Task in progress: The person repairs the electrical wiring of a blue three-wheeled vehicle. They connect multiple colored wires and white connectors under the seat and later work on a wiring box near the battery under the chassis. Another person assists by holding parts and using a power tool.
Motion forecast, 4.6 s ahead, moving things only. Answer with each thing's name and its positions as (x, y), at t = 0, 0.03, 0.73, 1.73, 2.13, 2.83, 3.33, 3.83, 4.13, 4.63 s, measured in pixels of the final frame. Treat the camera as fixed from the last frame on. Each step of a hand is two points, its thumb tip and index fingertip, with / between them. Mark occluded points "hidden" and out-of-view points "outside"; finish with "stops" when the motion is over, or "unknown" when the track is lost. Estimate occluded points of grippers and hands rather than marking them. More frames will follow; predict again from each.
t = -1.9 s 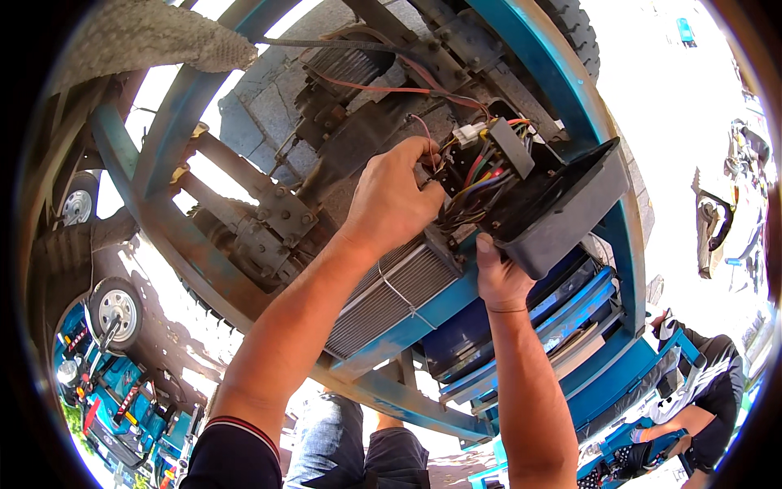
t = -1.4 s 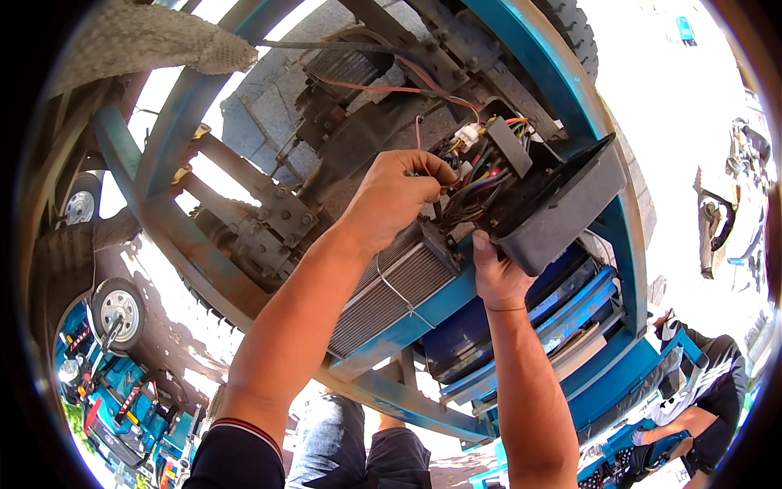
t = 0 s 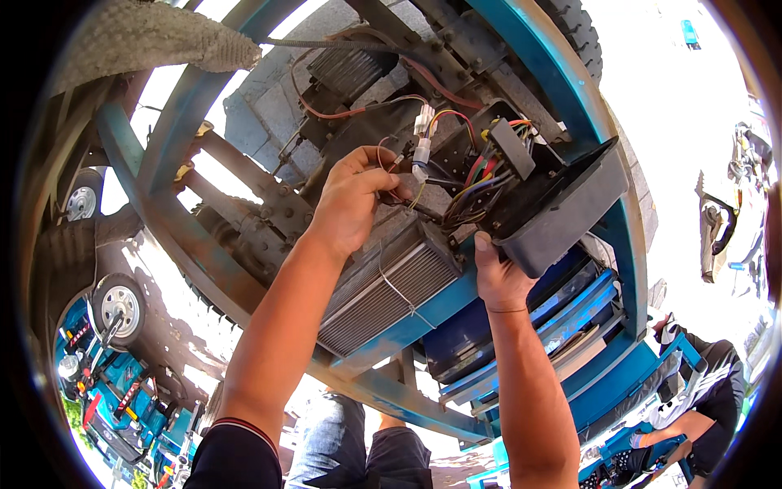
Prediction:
colored wire bundle with white connectors: (413, 165) (412, 165) (427, 165) (424, 166) (423, 164) (418, 155) (422, 150) (410, 164) (413, 164) (418, 160)
left hand: (394, 173)/(396, 163) (394, 170)/(397, 161) (427, 146)/(420, 142) (416, 161)/(422, 141) (426, 168)/(420, 153) (427, 172)/(415, 151) (430, 169)/(416, 150) (407, 182)/(405, 151) (407, 183)/(407, 149) (404, 182)/(411, 148)

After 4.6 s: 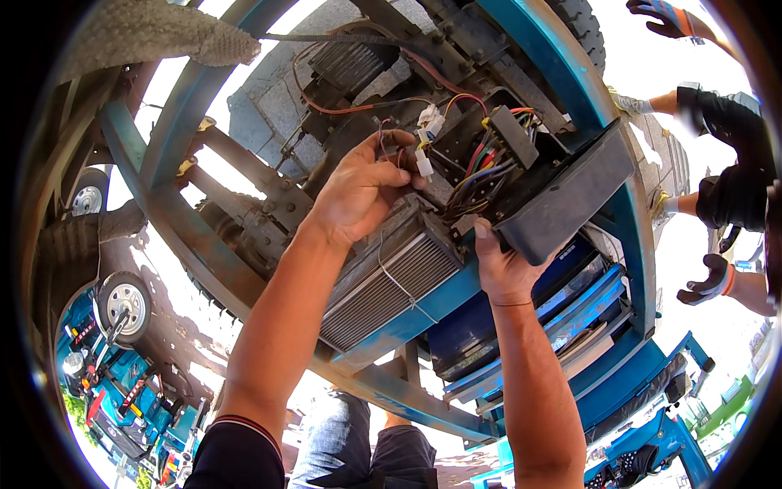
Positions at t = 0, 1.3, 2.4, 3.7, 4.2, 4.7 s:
colored wire bundle with white connectors: (418, 150) (417, 149) (436, 150) (421, 147) stops
left hand: (405, 173)/(411, 138) (404, 146)/(414, 142) (456, 186)/(446, 169) (415, 154)/(413, 143) (406, 150)/(408, 134) (439, 172)/(418, 146)
right hand: (471, 232)/(555, 191) (475, 235)/(533, 194) (473, 232)/(530, 194) (477, 229)/(520, 199) (475, 231)/(523, 199) (475, 230)/(526, 197)

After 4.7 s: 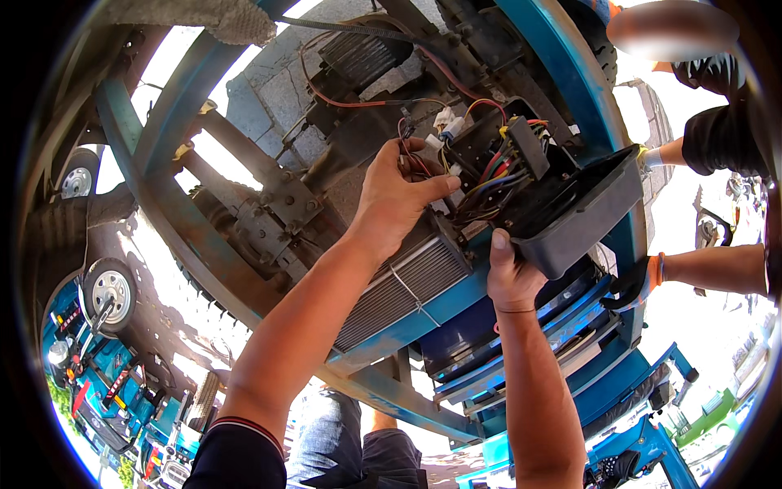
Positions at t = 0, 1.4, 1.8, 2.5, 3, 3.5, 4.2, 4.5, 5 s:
dark gray junction box lid: (577, 213) (575, 216) (574, 217) (565, 219) (559, 222) (560, 224) (559, 222) (559, 223) (536, 176)
colored wire bundle with white connectors: (437, 148) hidden (442, 129) stops
small dark rectangular terminal block: (528, 148) (528, 148) (527, 147) (521, 146) (509, 139) (499, 136) hidden hidden hidden
left hand: (451, 175)/(430, 147) (508, 158)/(491, 116) (508, 146)/(502, 120) (504, 150)/(503, 116) (485, 136)/(493, 106) (472, 132)/(481, 104) (532, 166)/(529, 142) (547, 167)/(536, 138) (524, 120)/(530, 106)
right hand: (482, 236)/(532, 205) (476, 240)/(533, 203) (473, 242)/(534, 204) (464, 249)/(531, 205) (460, 250)/(529, 205) (458, 252)/(531, 204) (457, 253)/(534, 205) (457, 257)/(537, 208) (468, 227)/(570, 195)

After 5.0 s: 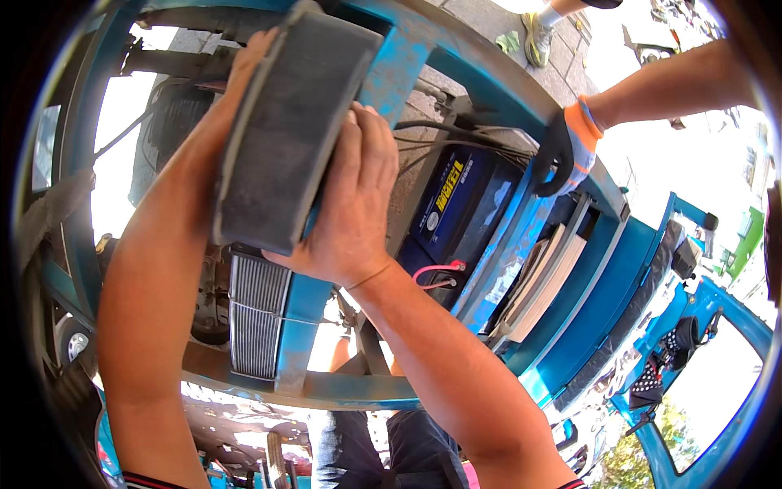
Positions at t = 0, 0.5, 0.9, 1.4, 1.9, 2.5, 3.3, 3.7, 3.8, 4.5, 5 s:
dark gray junction box lid: (291, 128) (212, 118) (235, 136) (350, 156) (370, 159) (388, 159) (375, 139) (390, 138) (391, 136) (341, 107) (345, 110)
colored wire bundle with white connectors: (203, 156) (203, 156) (203, 156) (203, 156) (203, 156) (203, 156) (203, 156) (243, 152) (244, 149) (214, 151) (195, 174)
small dark rectangular terminal block: hidden hidden hidden (306, 118) (293, 110) (294, 115) (276, 103) stops
left hand: (308, 69)/(311, 51) (288, 76)/(299, 32) (266, 66)/(279, 52) (297, 93)/(299, 74) (286, 115)/(261, 89) (287, 169)/(282, 124) (228, 198)/(218, 171) (233, 192)/(231, 172) (236, 200)/(241, 179) (199, 155)/(211, 153) (166, 178)/(177, 179)
right hand: (265, 225)/(350, 113) (233, 230)/(318, 103) (249, 235)/(326, 112) (278, 233)/(349, 134) (303, 233)/(331, 162) (324, 204)/(330, 160) (302, 240)/(321, 177) (312, 233)/(334, 176) (313, 232)/(337, 173) (284, 200)/(346, 107) (285, 202)/(346, 115)

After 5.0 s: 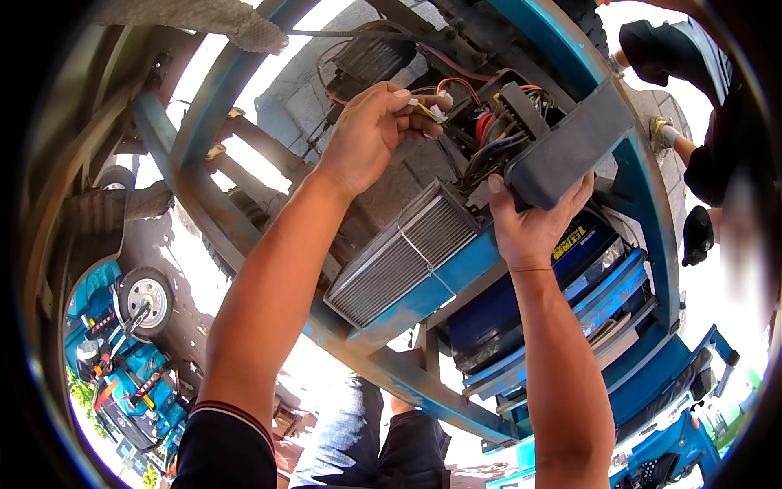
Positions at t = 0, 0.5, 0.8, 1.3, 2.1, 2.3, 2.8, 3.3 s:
dark gray junction box lid: (569, 144) (566, 139) (570, 146) (506, 117) stops
colored wire bundle with white connectors: (428, 110) (436, 165) (449, 159) (451, 167) (490, 188) (497, 193) (496, 189) (498, 180)
left hand: (401, 94)/(413, 102) (440, 189)/(436, 173) (451, 220)/(462, 203) (446, 222)/(469, 194) (460, 209)/(465, 159) (476, 194)/(484, 175) (475, 188)/(477, 175) (476, 188)/(473, 158)
right hand: (491, 180)/(564, 147) (493, 186)/(575, 148) (503, 190)/(572, 172) (468, 224)/(479, 193) (512, 183)/(498, 185) (512, 185)/(497, 191) (521, 208)/(511, 194) (538, 182)/(514, 183)

